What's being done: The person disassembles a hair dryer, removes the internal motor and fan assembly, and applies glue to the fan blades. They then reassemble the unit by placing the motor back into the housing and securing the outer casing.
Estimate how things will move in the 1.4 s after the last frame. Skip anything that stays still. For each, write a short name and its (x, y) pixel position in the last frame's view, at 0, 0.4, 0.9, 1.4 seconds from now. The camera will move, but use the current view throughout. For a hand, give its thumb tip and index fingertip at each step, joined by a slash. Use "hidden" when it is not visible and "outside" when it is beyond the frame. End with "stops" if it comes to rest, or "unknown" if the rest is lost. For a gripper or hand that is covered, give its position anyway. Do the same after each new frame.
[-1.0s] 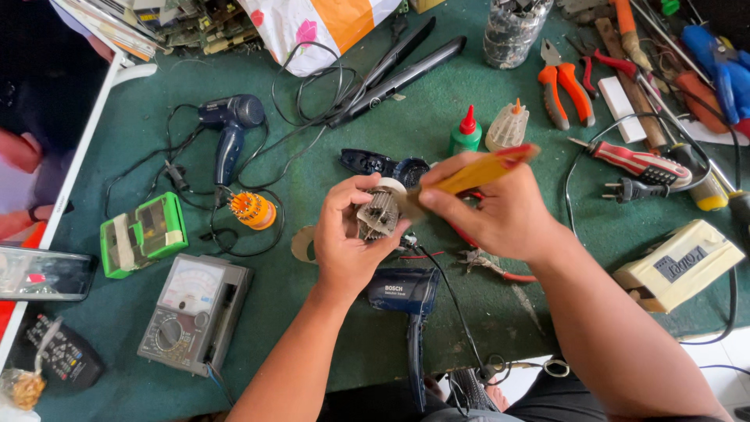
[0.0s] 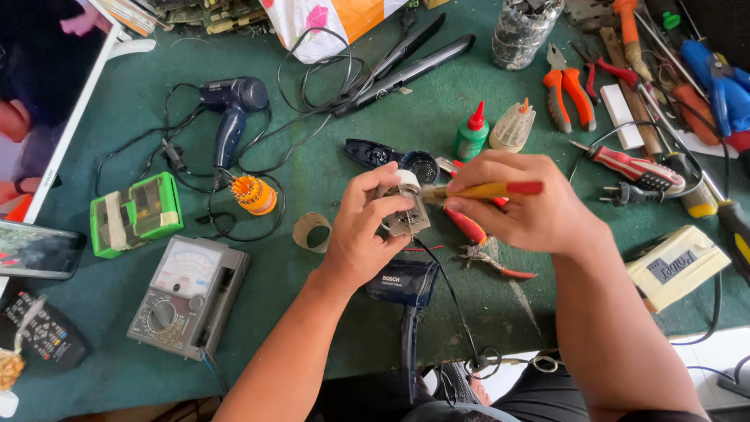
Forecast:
hair dryer motor and heating element assembly: (402, 205) (411, 211) (409, 211) (412, 217)
yellow paintbrush with red tip: (483, 190) (502, 189) (486, 188) (496, 208)
left hand: (410, 217)/(409, 203) (416, 222)/(422, 214) (415, 221)/(424, 215) (420, 226)/(430, 222)
right hand: (448, 199)/(453, 192) (451, 200)/(456, 189) (461, 197)/(461, 191) (447, 216)/(445, 207)

